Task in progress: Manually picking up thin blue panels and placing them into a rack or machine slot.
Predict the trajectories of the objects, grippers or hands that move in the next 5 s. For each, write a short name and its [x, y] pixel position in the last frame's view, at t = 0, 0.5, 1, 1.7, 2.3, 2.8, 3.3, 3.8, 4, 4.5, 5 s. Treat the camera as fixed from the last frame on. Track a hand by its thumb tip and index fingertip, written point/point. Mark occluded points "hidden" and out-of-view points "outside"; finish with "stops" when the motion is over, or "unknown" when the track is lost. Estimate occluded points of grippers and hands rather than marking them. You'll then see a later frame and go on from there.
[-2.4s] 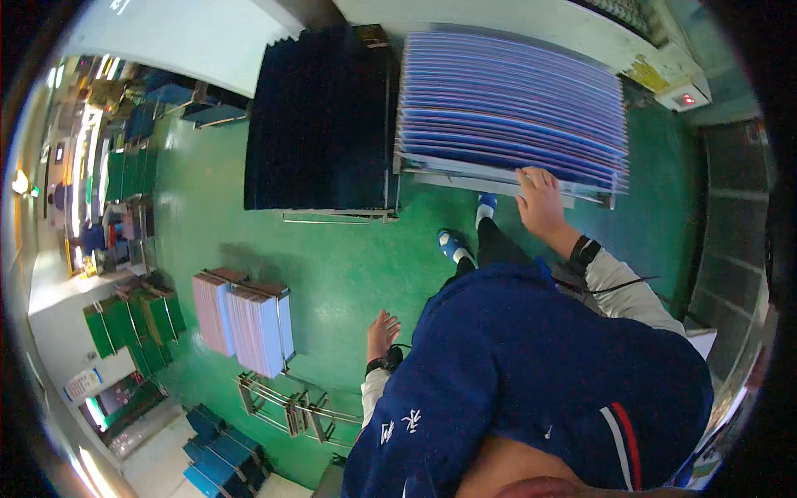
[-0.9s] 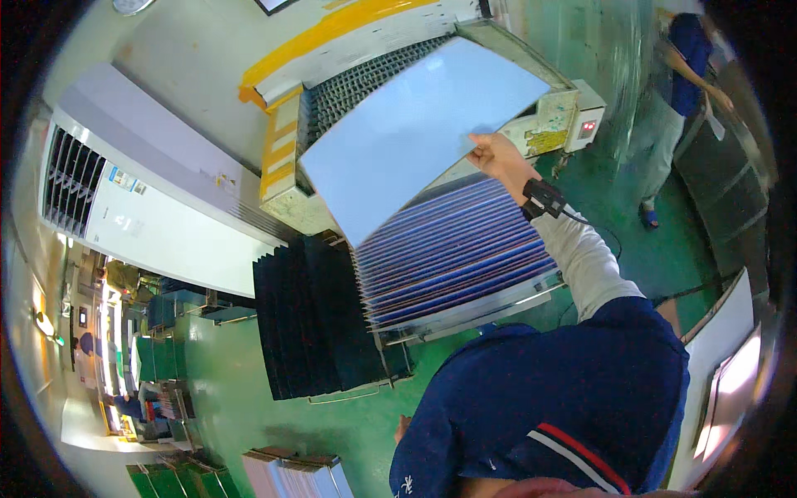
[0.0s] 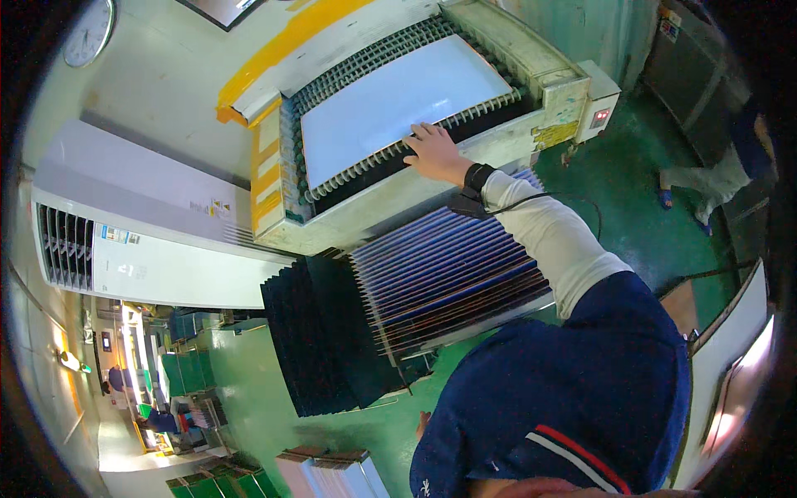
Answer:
thin light blue panel: [396, 106] [277, 149] [277, 149] [277, 149] [277, 149] [277, 149] [277, 149] [277, 149] [277, 149] [277, 149] hidden
thin light blue panel: hidden hidden [482, 310] [487, 319] [459, 323] [409, 164] [401, 130] [389, 122] [389, 117] [391, 113] [378, 83]
left hand: [421, 407]/[432, 409] [418, 400]/[429, 401] [416, 377]/[424, 380] [413, 378]/[420, 380] [414, 430]/[420, 431] [418, 416]/[426, 415] [427, 424]/[436, 423] [428, 421]/[436, 421] [427, 423]/[436, 422] [429, 427]/[437, 425] [431, 435]/[439, 432]
right hand: [409, 158]/[409, 139] [398, 145]/[400, 133] [480, 335]/[470, 318] [479, 334]/[479, 329] [481, 306]/[483, 298] [479, 166]/[470, 157] [429, 156]/[426, 164] [413, 145]/[408, 151] [414, 150]/[406, 138] [419, 155]/[415, 133] [453, 316]/[451, 307]

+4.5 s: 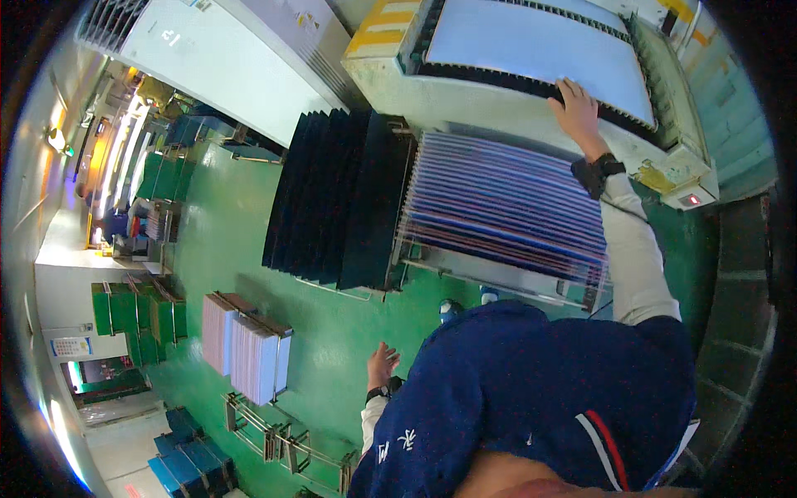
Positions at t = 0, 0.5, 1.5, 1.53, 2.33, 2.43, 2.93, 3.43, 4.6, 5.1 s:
thin light blue panel: [538, 50] [551, 12] stops
thin light blue panel: hidden [472, 277] [466, 270] [469, 253] [555, 122] [556, 117] [562, 88] [556, 74] [616, 85] [616, 85]
left hand: [382, 343]/[387, 345] [379, 352]/[384, 354] [368, 348]/[375, 351] [369, 345]/[376, 348] [378, 322]/[384, 325] [379, 324]/[385, 327] [383, 328]/[389, 332] [384, 333]/[390, 337] [391, 322]/[392, 326] [389, 298]/[388, 301]
right hand: [554, 99]/[562, 81] [497, 252]/[498, 243] [551, 246]/[558, 244] [569, 241]/[574, 240] [589, 176]/[586, 173] [584, 172]/[581, 170] [571, 150]/[559, 153] [571, 133]/[562, 137] [541, 182]/[535, 197] [509, 277]/[512, 266]

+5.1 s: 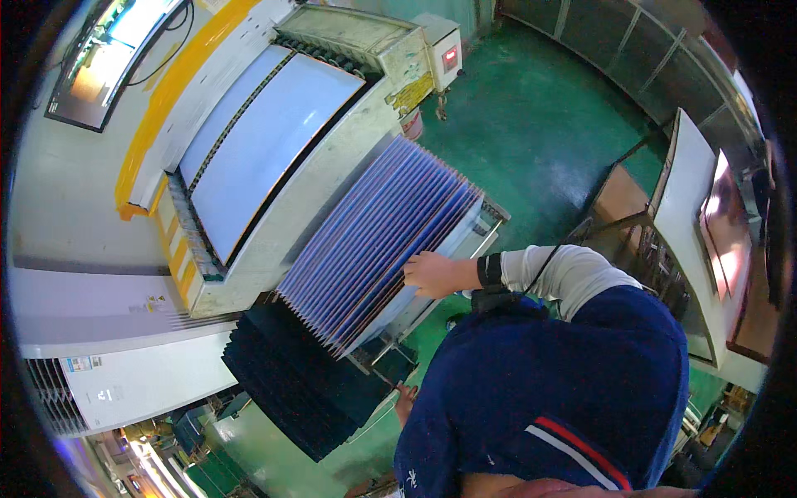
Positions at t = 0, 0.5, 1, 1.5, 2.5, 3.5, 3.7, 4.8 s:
thin light blue panel: [415, 278] [423, 285] [427, 283] [413, 287] [300, 184] [274, 170] [277, 167] [252, 175]
left hand: [400, 388]/[406, 388] [409, 396]/[413, 396] [406, 381]/[409, 382] [405, 391]/[409, 391] [410, 405]/[416, 402] [423, 406]/[432, 402] [424, 410]/[424, 397] [424, 410]/[431, 406]
right hand: [421, 294]/[414, 285] [430, 296]/[422, 291] [419, 294]/[417, 290] [397, 294]/[395, 290] [352, 191]/[352, 193] [318, 183]/[320, 193] [316, 182]/[317, 191] [315, 201]/[323, 212]

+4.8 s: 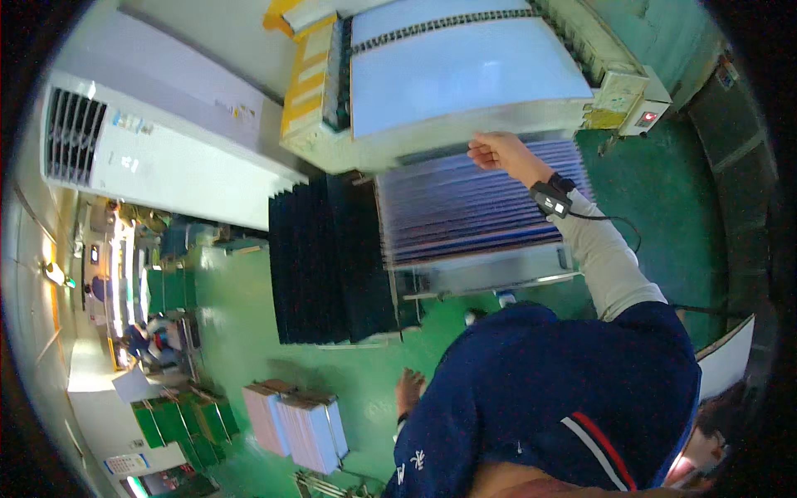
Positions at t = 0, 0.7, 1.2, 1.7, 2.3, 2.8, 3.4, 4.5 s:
thin light blue panel: hidden [450, 282] [424, 312] [434, 305] [436, 293] [437, 234] [433, 119] [441, 81]
left hand: [405, 370]/[412, 370] [408, 376]/[415, 376] [405, 377]/[412, 377] [348, 315]/[325, 312] [360, 310]/[338, 304] [363, 310]/[339, 304] [361, 310]/[338, 304] [372, 356]/[366, 359]
right hand: [479, 135]/[475, 148] [487, 268]/[480, 254] [491, 275]/[478, 257] [493, 268]/[486, 254] [489, 249]/[492, 245] [545, 138]/[545, 123] [553, 128]/[542, 125] [506, 120]/[502, 123]

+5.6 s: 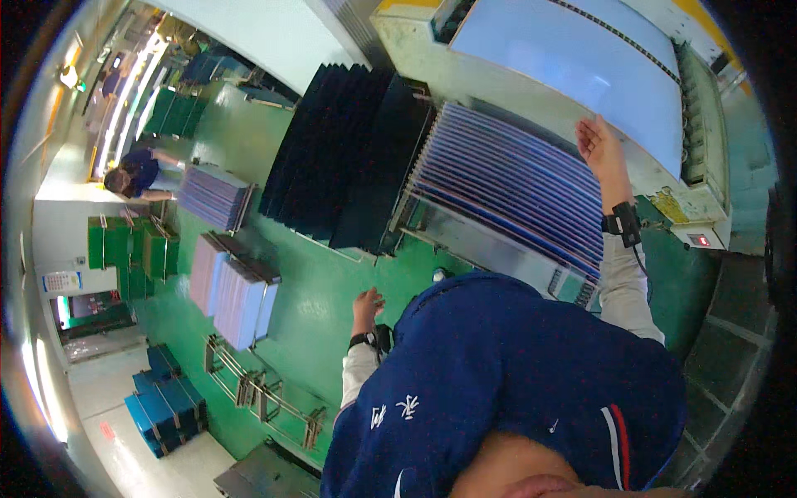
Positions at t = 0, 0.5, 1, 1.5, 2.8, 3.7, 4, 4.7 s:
thin light blue panel: [583, 72] [586, 5] stops
thin light blue panel: hidden [484, 239] [482, 236] [490, 229] [567, 118] [583, 95] [582, 89] [576, 77]
left hand: [373, 290]/[377, 293] [376, 299]/[378, 300] [374, 311]/[376, 312] [373, 309]/[377, 312] [370, 281]/[371, 280] [373, 278]/[375, 283] [372, 278]/[374, 282] [374, 289]/[376, 290]
right hand: [599, 118]/[586, 123] [505, 247]/[504, 231] [510, 240]/[513, 229] [518, 227]/[525, 226] [604, 189]/[604, 187] [594, 154]/[586, 151] [596, 145]/[586, 142] [599, 128]/[590, 128]

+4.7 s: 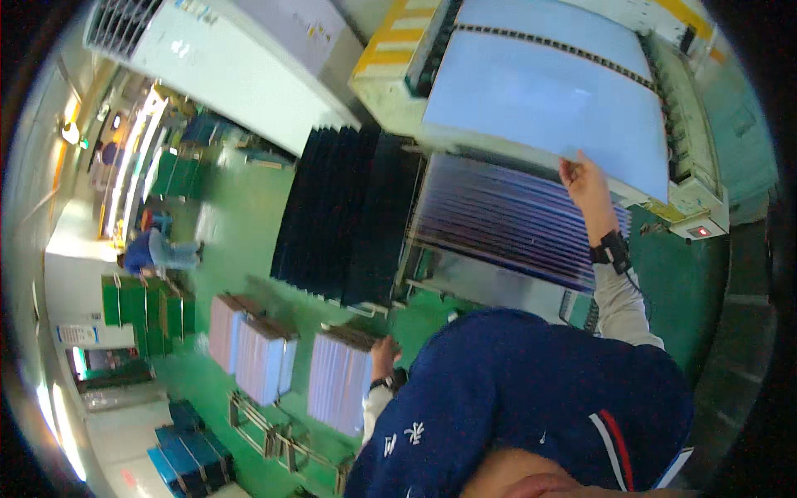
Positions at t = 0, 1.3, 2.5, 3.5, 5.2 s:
thin light blue panel: [550, 106] [570, 37] stops
thin light blue panel: hidden [497, 262] [563, 145] [554, 152] [554, 109]
left hand: [389, 339]/[392, 340] [388, 357]/[393, 360] [387, 343]/[391, 345] [387, 333]/[390, 336] [390, 343]/[393, 346]
right hand: [581, 152]/[572, 154] [513, 269]/[516, 256] [638, 237]/[647, 214] [565, 216]/[553, 214] [576, 161]/[567, 159]

